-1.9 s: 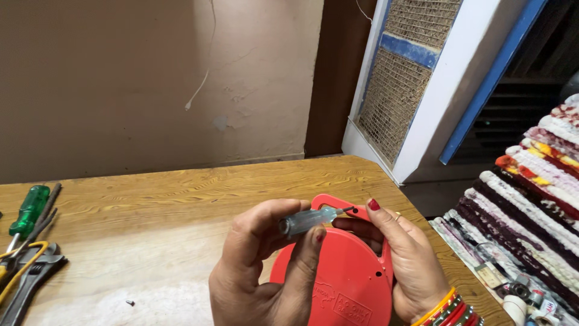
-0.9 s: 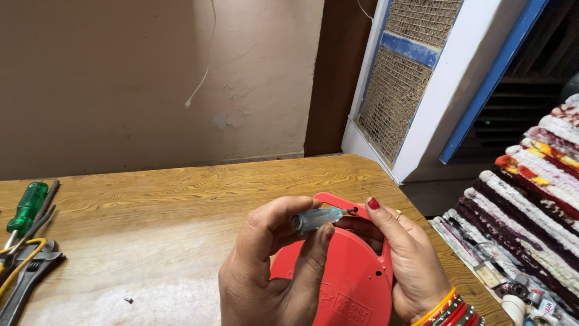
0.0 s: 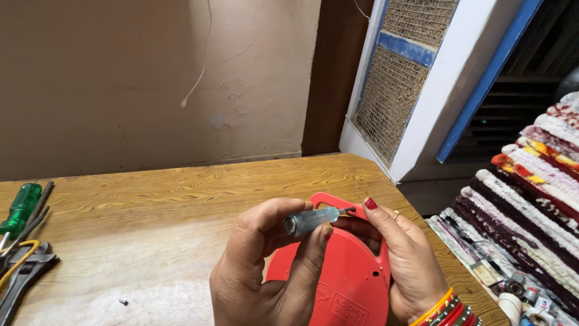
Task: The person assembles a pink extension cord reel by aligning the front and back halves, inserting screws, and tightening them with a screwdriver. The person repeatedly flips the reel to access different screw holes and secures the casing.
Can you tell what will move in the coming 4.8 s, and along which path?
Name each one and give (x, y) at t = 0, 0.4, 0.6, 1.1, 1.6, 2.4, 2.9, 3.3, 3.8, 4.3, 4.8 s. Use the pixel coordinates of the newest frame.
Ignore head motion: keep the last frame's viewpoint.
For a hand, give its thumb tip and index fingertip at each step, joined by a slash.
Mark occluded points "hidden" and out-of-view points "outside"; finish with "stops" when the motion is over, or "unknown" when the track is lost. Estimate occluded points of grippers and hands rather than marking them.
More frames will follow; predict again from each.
pink extension cord reel: (339, 272) (339, 270) (340, 271) (340, 271) (349, 272) (337, 273) (342, 274) (346, 275) (352, 277) (340, 270) (336, 269)
clear blue tester screwdriver: (317, 217) (319, 221) (320, 222) (320, 219) (333, 215) (330, 216) (329, 220) (332, 221) (321, 210) (329, 211) (321, 207)
left hand: (324, 231)/(297, 204) (328, 233)/(300, 211) (330, 231)/(301, 213) (332, 228)/(305, 202) (343, 235)/(324, 186) (321, 233)/(313, 202) (334, 227)/(309, 203) (344, 234)/(321, 210) (332, 245)/(341, 199) (324, 225)/(312, 194) (315, 215)/(301, 184)

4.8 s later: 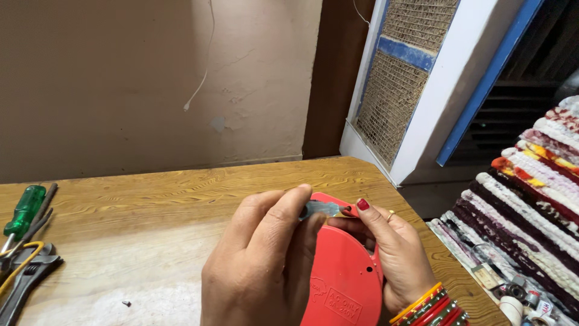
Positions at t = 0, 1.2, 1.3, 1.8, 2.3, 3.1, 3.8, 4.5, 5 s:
clear blue tester screwdriver: (320, 209) (334, 213) (334, 214) (313, 220) (317, 226) (312, 222) (331, 210) (321, 212) (328, 214)
left hand: (315, 218)/(301, 187) (322, 232)/(325, 199) (324, 231)/(326, 198) (328, 238)/(336, 202) (333, 243)/(343, 207) (324, 239)/(334, 203) (325, 223)/(319, 191) (326, 220)/(314, 198) (325, 230)/(322, 199)
right hand: (367, 203)/(350, 214) (366, 204)/(345, 213) (366, 204)/(344, 212) (366, 203)/(341, 208) (364, 203)/(339, 210) (363, 203)/(337, 208) (363, 197)/(342, 209) stops

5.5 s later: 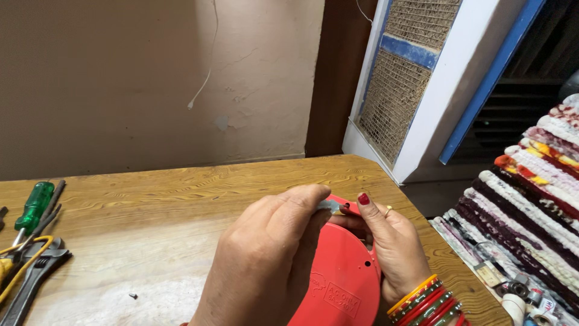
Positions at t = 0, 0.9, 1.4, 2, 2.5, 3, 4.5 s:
pink extension cord reel: (335, 268) (349, 271) (354, 274) (351, 280) (340, 280) (340, 280) (334, 275)
clear blue tester screwdriver: (327, 206) hidden hidden hidden (321, 192) hidden hidden
left hand: (314, 222)/(318, 189) (351, 197)/(320, 212) (364, 206)/(354, 202) (346, 207)/(324, 211) (338, 193)/(304, 208) (359, 199)/(340, 194) (348, 195)/(331, 191)
right hand: (366, 197)/(341, 207) (361, 198)/(340, 204) (365, 201)/(348, 207) (353, 206)/(332, 215) stops

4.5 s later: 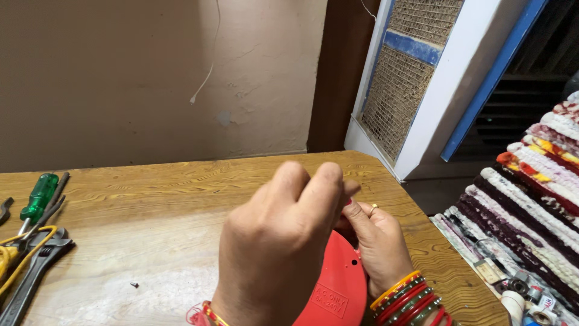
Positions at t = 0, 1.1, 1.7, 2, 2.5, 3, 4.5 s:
pink extension cord reel: (333, 270) (329, 271) (329, 272) (320, 270) (327, 270) stops
clear blue tester screwdriver: hidden hidden (330, 184) (311, 177) (331, 180) (320, 172) (330, 178)
left hand: (348, 190)/(331, 185) (339, 184)/(333, 163) (347, 189)/(323, 185) (322, 170)/(307, 128) (329, 185)/(329, 149) (335, 174)/(308, 123) (341, 185)/(329, 160)

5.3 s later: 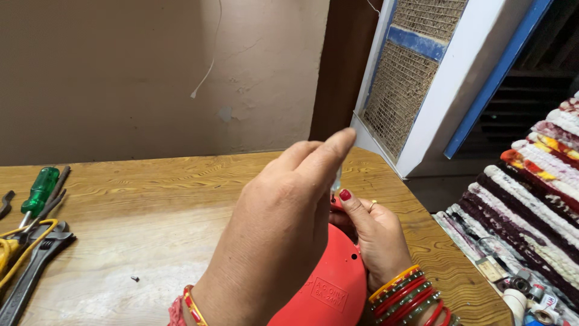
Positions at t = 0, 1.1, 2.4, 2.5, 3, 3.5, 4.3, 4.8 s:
clear blue tester screwdriver: (337, 178) (332, 168) (324, 173) (331, 178) (328, 166) (326, 167) (327, 174) (313, 166)
left hand: (325, 186)/(343, 137) (349, 170)/(322, 166) (323, 157)/(320, 109) (328, 169)/(333, 127) (347, 170)/(318, 162) (327, 176)/(329, 139) (334, 188)/(331, 160) (327, 166)/(317, 121)

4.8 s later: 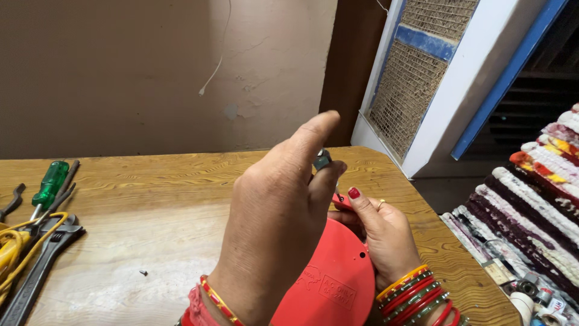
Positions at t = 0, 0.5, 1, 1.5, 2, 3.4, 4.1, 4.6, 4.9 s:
pink extension cord reel: (327, 264) (323, 263) (330, 264) (316, 261) (314, 256) (294, 250) (291, 240) stops
clear blue tester screwdriver: (325, 164) (329, 165) (337, 175) (318, 168) (325, 168) (307, 157) (292, 149) (285, 146) (279, 153)
left hand: (340, 164)/(330, 118) (350, 170)/(323, 165) (332, 176)/(338, 132) (335, 158)/(325, 137) (337, 151)/(312, 148) (304, 149)/(290, 121) (304, 142)/(276, 120) (283, 147)/(269, 118) (287, 148)/(265, 141)
right hand: (357, 190)/(335, 201) (357, 190)/(337, 204) (356, 191)/(335, 201) (352, 188)/(332, 201) (350, 179)/(334, 191) (317, 164)/(303, 188) (310, 162)/(297, 181) (301, 160)/(293, 182) (301, 161)/(293, 181)

